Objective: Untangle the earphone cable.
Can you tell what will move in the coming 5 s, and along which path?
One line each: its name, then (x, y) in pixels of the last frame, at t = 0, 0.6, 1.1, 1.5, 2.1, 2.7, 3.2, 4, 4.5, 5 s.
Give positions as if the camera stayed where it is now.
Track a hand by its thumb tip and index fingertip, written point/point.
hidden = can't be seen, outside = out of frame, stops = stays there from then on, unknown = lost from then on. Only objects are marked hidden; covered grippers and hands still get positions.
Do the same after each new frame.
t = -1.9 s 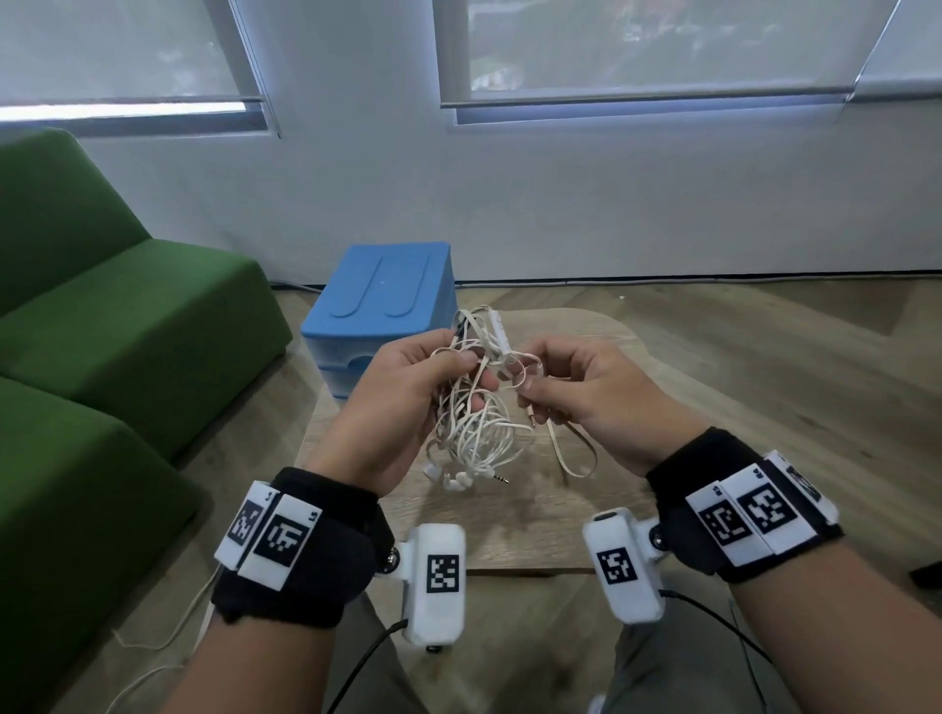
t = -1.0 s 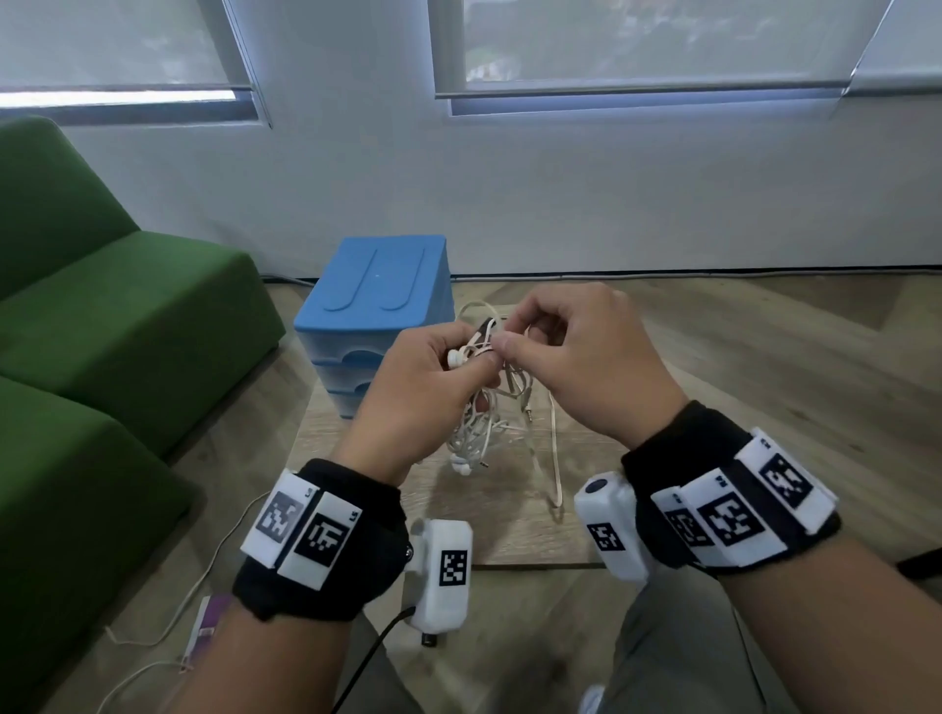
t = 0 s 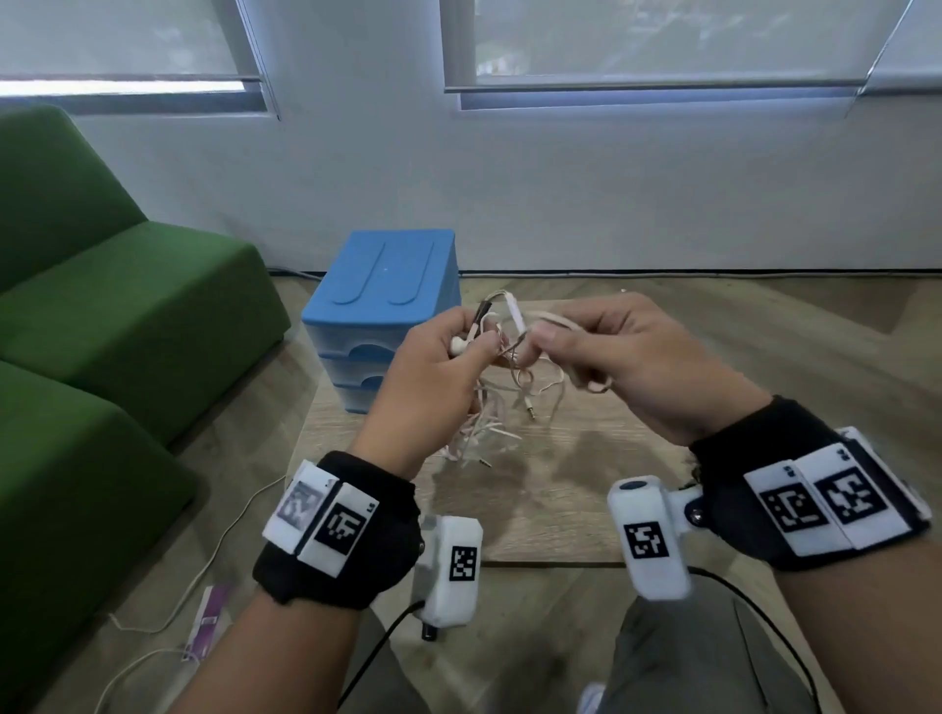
tangled white earphones: (497, 383) (493, 397) (493, 402) (487, 391) (490, 401) (485, 411) (476, 403) (491, 426) (494, 421) (475, 413)
left hand: (500, 330)/(507, 348) (513, 346)/(518, 353) (507, 348)/(492, 329) (500, 372)/(495, 357) (493, 382)/(493, 343) (502, 401)/(493, 344) (457, 377)/(470, 320) (504, 371)/(514, 377) (502, 396)/(524, 359) (480, 364)/(487, 364)
right hand: (533, 330)/(526, 364) (610, 242)/(590, 267) (579, 282)/(599, 317) (581, 312)/(587, 332) (678, 212)/(671, 230) (683, 186)/(681, 200) (576, 316)/(548, 331) (519, 361)/(499, 369) (562, 292)/(565, 312) (563, 333)/(569, 349)

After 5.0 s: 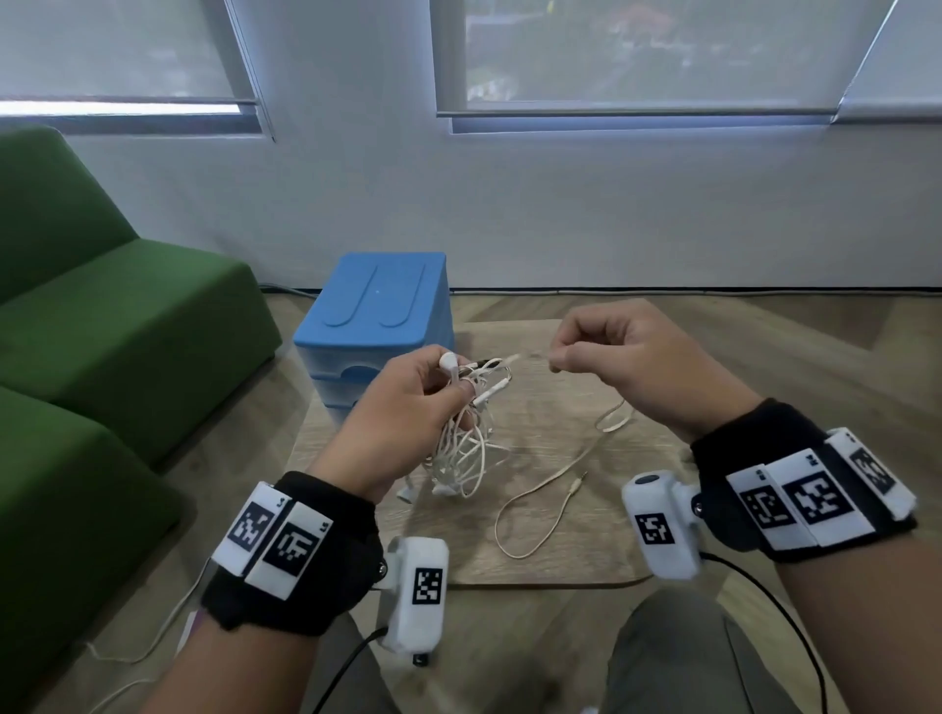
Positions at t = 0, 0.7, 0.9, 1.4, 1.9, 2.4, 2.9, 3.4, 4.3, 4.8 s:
tangled white earphones: (465, 434) (470, 438) (471, 428) (477, 433) (481, 438) (476, 445) (476, 454) (483, 463) (460, 458) (477, 464)
left hand: (471, 385)/(477, 385) (474, 398)/(484, 388) (478, 390)/(488, 378) (482, 390)/(489, 390) (473, 403)/(497, 392) (472, 411)/(493, 406) (480, 417)/(487, 409) (497, 409)/(505, 375) (490, 359)/(507, 389) (507, 375)/(507, 392)
right hand: (550, 356)/(557, 370) (506, 383)/(520, 392) (487, 409)/(506, 409) (496, 370)/(494, 370) (495, 378)/(490, 388) (488, 380)/(480, 385) (514, 395)/(501, 402) (519, 396)/(528, 405) (601, 331)/(612, 346) (493, 372)/(481, 356)

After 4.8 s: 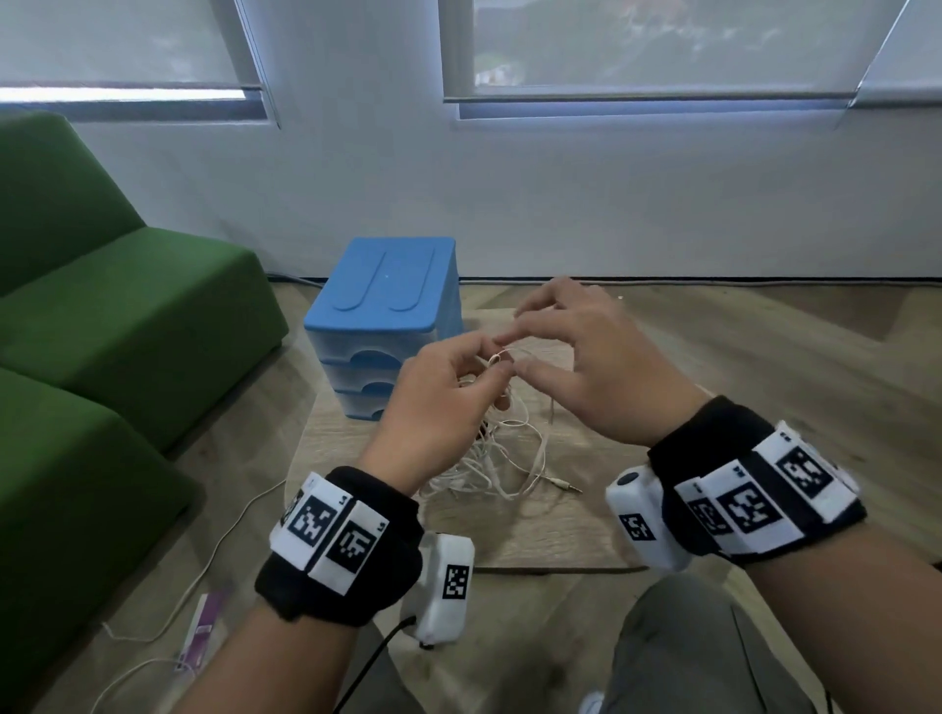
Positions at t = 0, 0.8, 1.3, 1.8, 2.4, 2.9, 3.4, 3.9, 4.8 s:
tangled white earphones: (489, 448) (481, 445) (476, 440) (467, 442) (473, 440) (471, 440) (469, 438) (462, 444) (446, 404)
left hand: (519, 359)/(519, 376) (508, 358)/(510, 388) (501, 356)/(505, 383) (493, 358)/(500, 385) (499, 345)/(503, 375) (501, 344)/(508, 373) (494, 341)/(506, 352) (487, 345)/(504, 365) (453, 362)/(465, 292)
right hand: (505, 356)/(492, 340) (504, 359)/(489, 357) (533, 362)/(500, 287) (580, 303)/(569, 277) (532, 335)/(506, 291) (550, 305)/(532, 258) (522, 322)/(526, 345) (587, 260)/(571, 279) (483, 414)/(463, 390)

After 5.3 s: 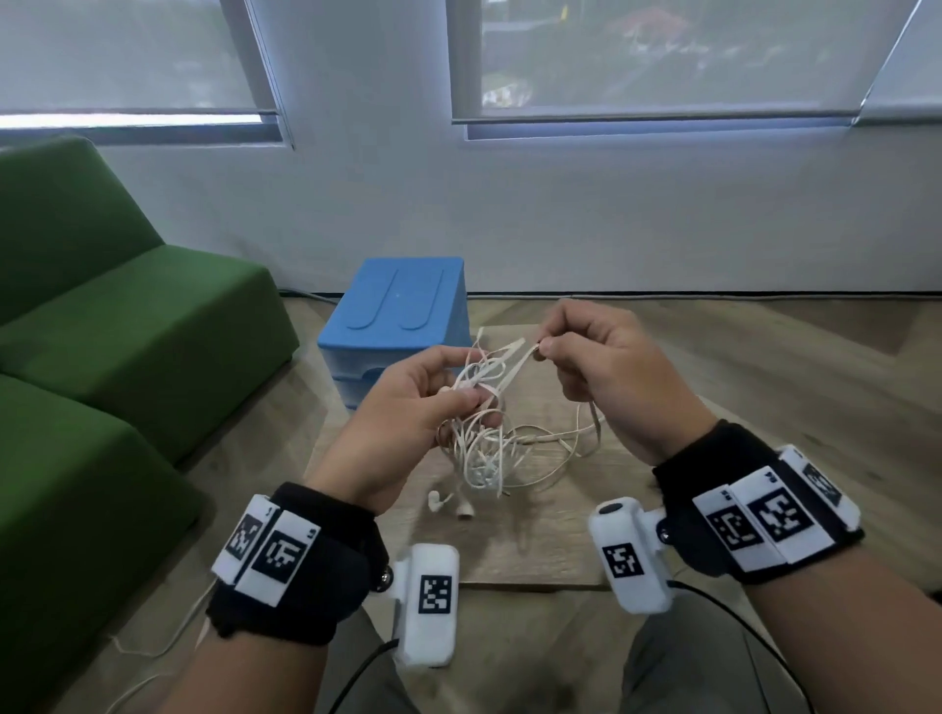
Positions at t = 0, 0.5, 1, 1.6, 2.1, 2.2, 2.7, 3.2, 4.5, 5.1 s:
tangled white earphones: (486, 430) (525, 432) (536, 425) (532, 445) (538, 444) (536, 451) (514, 445) (512, 446) (499, 411) (492, 416)
left hand: (483, 394)/(489, 362) (480, 396)/(500, 386) (521, 414)/(529, 399) (521, 413)/(530, 399) (522, 401)/(535, 418) (525, 407)/(535, 424) (499, 357)/(512, 384) (533, 357)/(541, 388) (479, 399)/(511, 383) (484, 385)/(506, 378)
right hand: (541, 347)/(546, 360) (575, 302)/(583, 322) (604, 271)/(615, 284) (636, 277)/(669, 281) (649, 219)/(641, 223) (653, 224)/(647, 226) (608, 298)/(620, 308) (537, 379)/(513, 333) (584, 346)/(576, 358) (513, 374)/(516, 371)

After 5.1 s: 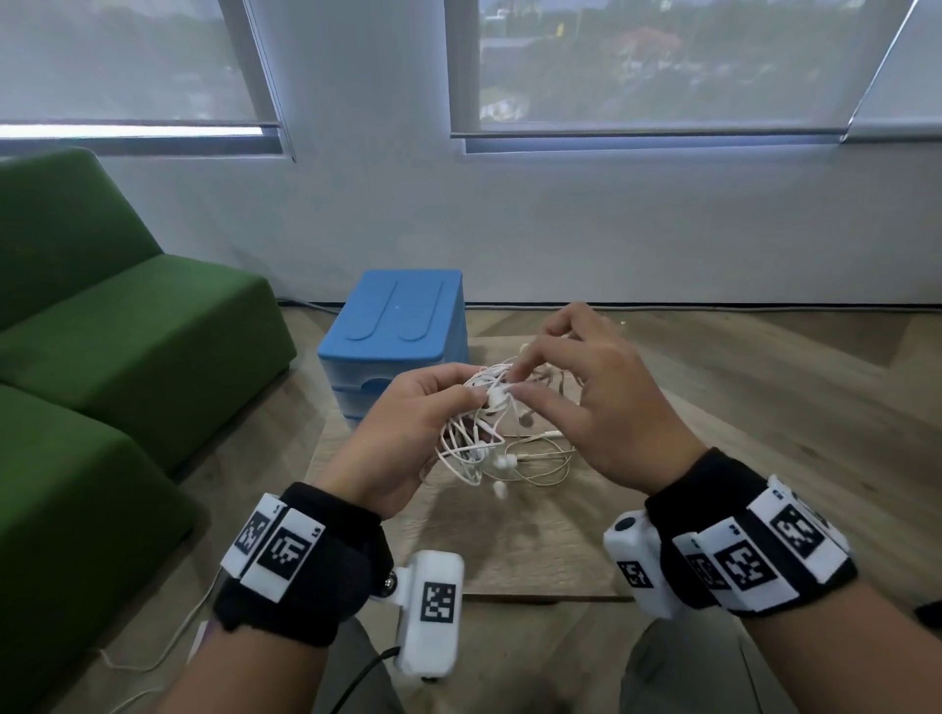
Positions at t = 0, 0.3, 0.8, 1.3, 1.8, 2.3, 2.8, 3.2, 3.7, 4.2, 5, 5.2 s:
tangled white earphones: (490, 427) (499, 424) (501, 427) (500, 428) (492, 422) (483, 421) (490, 417) (493, 422) (495, 411) (496, 413) (515, 436) (520, 438)
left hand: (483, 396)/(504, 389) (490, 404)/(513, 389) (484, 415)/(514, 389) (486, 387)/(499, 398) (485, 371)/(501, 378) (484, 371)/(504, 379) (489, 371)/(503, 371) (494, 364)/(511, 362) (481, 395)/(486, 375) (495, 413)/(489, 366) (511, 382)/(521, 370) (493, 372)/(503, 376)
right hand: (511, 386)/(514, 382) (527, 377)/(528, 377) (521, 359)/(529, 373) (552, 352)/(554, 349) (525, 375)/(526, 371) (518, 385)/(506, 376) (516, 353)/(504, 335) (517, 363)/(503, 340) (565, 350)/(555, 367) (559, 388)/(550, 399) (535, 364)/(534, 388) (534, 370)/(542, 382)

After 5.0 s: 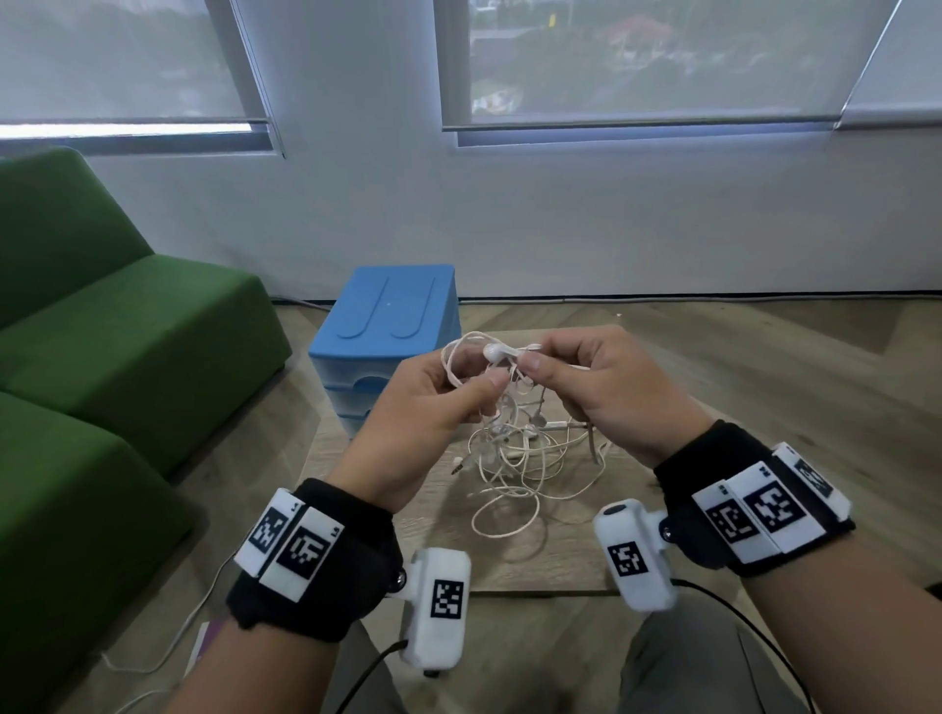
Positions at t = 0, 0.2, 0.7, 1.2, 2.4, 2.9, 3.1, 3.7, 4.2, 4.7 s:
tangled white earphones: (509, 433) (515, 435) (507, 444) (503, 447) (505, 452) (513, 452) (510, 451) (494, 458) (492, 466) (496, 481)
left hand: (505, 378)/(514, 366) (486, 368)/(496, 372) (478, 369)/(496, 368) (478, 389)/(489, 389) (496, 399)/(503, 396) (523, 403)/(511, 392) (508, 393)/(498, 393) (496, 387)/(478, 390) (481, 402)/(472, 407) (486, 432)/(475, 439)
right hand: (528, 359)/(528, 384) (527, 365)/(536, 377) (529, 372)/(528, 392) (534, 393)/(527, 392) (532, 375)/(527, 375) (530, 360)/(525, 371) (525, 356)/(521, 365) (533, 356)/(532, 367) (556, 335)/(554, 343) (552, 393)/(539, 393)

